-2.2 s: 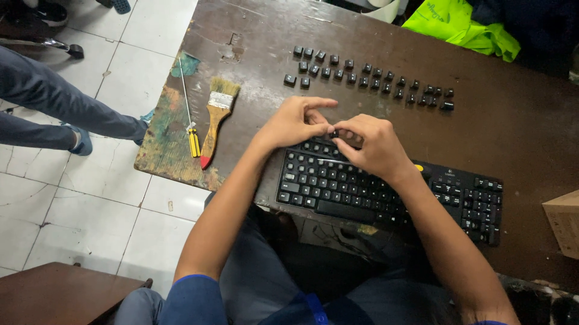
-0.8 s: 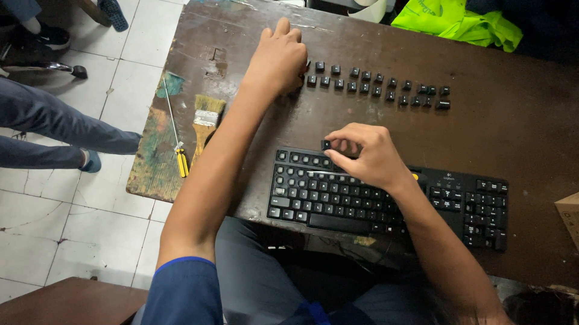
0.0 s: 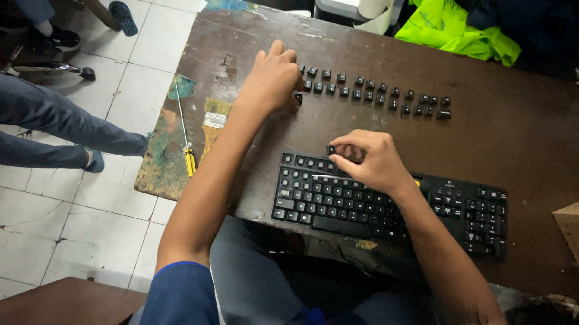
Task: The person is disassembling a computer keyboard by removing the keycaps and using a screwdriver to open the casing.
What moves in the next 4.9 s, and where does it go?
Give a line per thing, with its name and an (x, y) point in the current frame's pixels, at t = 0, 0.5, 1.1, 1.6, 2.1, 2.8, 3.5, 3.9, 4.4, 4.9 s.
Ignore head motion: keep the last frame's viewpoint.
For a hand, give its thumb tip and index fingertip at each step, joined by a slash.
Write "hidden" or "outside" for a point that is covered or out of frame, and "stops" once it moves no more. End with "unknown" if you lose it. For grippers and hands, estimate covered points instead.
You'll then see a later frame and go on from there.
yellow and black handled screwdriver: (394, 181) (394, 181) (394, 181) (363, 185) (363, 186) (364, 187) (381, 168) stops
black keycap: (331, 150) (331, 150) (339, 147) (319, 106) (313, 102) stops
black keycap: hidden hidden hidden hidden hidden hidden hidden (299, 136) (306, 130) (312, 125)
left hand: (291, 100)/(293, 90) (289, 95)/(297, 89) (328, 184)/(329, 160) (329, 185)/(325, 180) (329, 184)/(326, 180) (323, 171)/(329, 168) (320, 198)/(320, 190) (320, 141)/(313, 138) (309, 129)/(308, 122) (312, 133)/(313, 122)
right hand: (332, 157)/(331, 149) (332, 158)/(331, 149) (342, 158)/(342, 144) (321, 112)/(321, 103) (315, 107)/(314, 97) (350, 165)/(347, 147) (382, 182)/(390, 167) stops

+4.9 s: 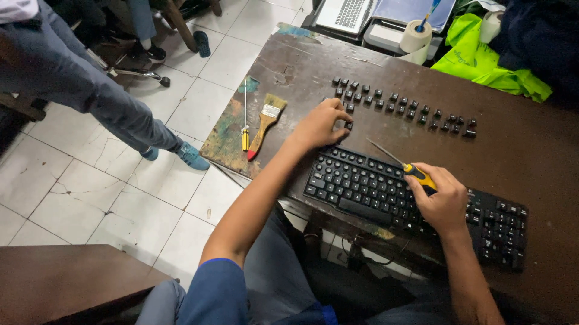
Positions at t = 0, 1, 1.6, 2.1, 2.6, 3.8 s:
black keycap: (348, 125) (360, 110) stops
left hand: (347, 132)/(349, 123) (358, 117)/(360, 108) (361, 116)/(367, 107) (362, 186)/(361, 176) (358, 184)/(357, 180) (351, 144)/(351, 139)

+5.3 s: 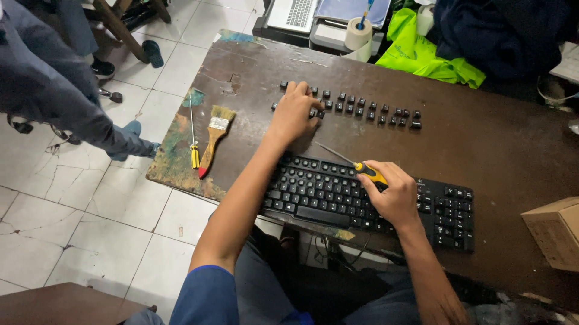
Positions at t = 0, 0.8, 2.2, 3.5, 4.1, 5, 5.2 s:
yellow and black handled screwdriver: (357, 166) (358, 167) (360, 165) (360, 166) (361, 165) (369, 162) (376, 159)
black keycap: hidden hidden hidden (305, 144) (328, 118) (338, 120) (338, 120)
left hand: (317, 121)/(318, 112) (321, 124)/(321, 115) (322, 195)/(322, 183) (302, 149)/(307, 138) (328, 129)/(329, 118) (325, 143)/(328, 133) (326, 187)/(327, 176)
right hand: (359, 176)/(364, 166) (359, 177)/(364, 166) (361, 175)/(366, 164) (361, 175)/(367, 165) (363, 174)/(368, 164) (369, 172)/(374, 161) (373, 168)/(380, 157)

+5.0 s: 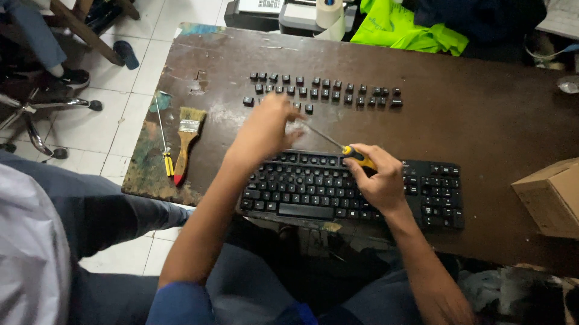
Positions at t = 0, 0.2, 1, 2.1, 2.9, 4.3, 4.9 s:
black keycap: hidden hidden (309, 182) hidden (321, 110) stops
left hand: (299, 135)/(301, 124) (304, 181)/(305, 169) (312, 190)/(306, 181) (319, 134)/(322, 125) (319, 116)/(322, 105) (318, 186)/(327, 173) (314, 173)/(319, 154)

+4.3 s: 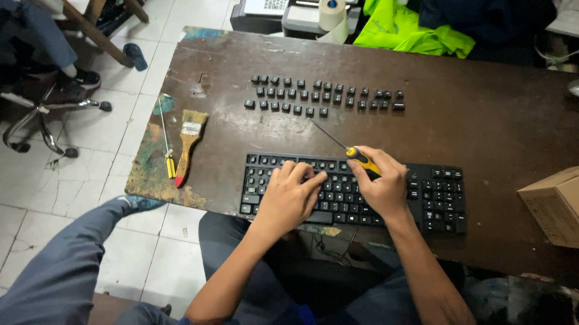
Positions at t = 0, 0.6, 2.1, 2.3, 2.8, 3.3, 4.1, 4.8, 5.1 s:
yellow and black handled screwdriver: (349, 151) (350, 152) (353, 150) (352, 151) (354, 151) (351, 152) (351, 152) (378, 142) (379, 142)
black keycap: hidden hidden (300, 136) (308, 136) (331, 111) (334, 113) stops
left hand: (316, 189)/(325, 176) (313, 176)/(318, 157) (310, 139)/(310, 136) (311, 142)/(311, 133) (329, 120)/(331, 108) (332, 120)/(335, 108) (336, 122)/(338, 112) (327, 190)/(327, 183) (330, 188)/(330, 184)
right hand: (349, 160)/(354, 149) (350, 159)/(355, 148) (351, 158)/(357, 148) (351, 158)/(357, 148) (353, 158)/(358, 147) (352, 160)/(356, 148) (353, 161)/(356, 147) (375, 150)/(382, 141) (374, 150)/(382, 141)

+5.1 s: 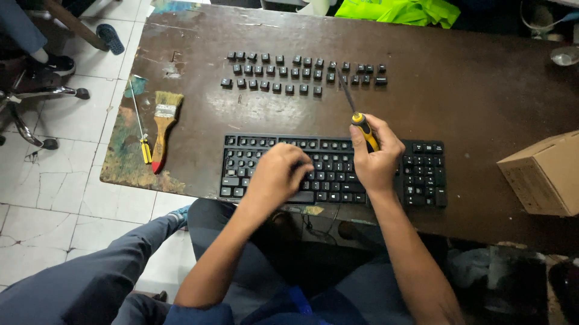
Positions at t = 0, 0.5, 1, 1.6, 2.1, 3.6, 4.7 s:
yellow and black handled screwdriver: (357, 117) (344, 141) (337, 145) (335, 147) (334, 147) (367, 165) (338, 162)
black keycap: (306, 168) (332, 108) (338, 133) (340, 109) (330, 91) (325, 92) (325, 92)
left hand: (310, 167)/(310, 163) (333, 110)/(331, 104) (337, 136)/(338, 116) (327, 161)/(327, 147) (324, 156)/(325, 150) (319, 176)/(314, 160) (329, 167)/(332, 130)
right hand: (353, 126)/(361, 116) (350, 149)/(351, 137) (337, 142)/(336, 129) (341, 117)/(341, 107) (334, 96)/(335, 88) (366, 168)/(374, 169) (334, 173)/(331, 155)

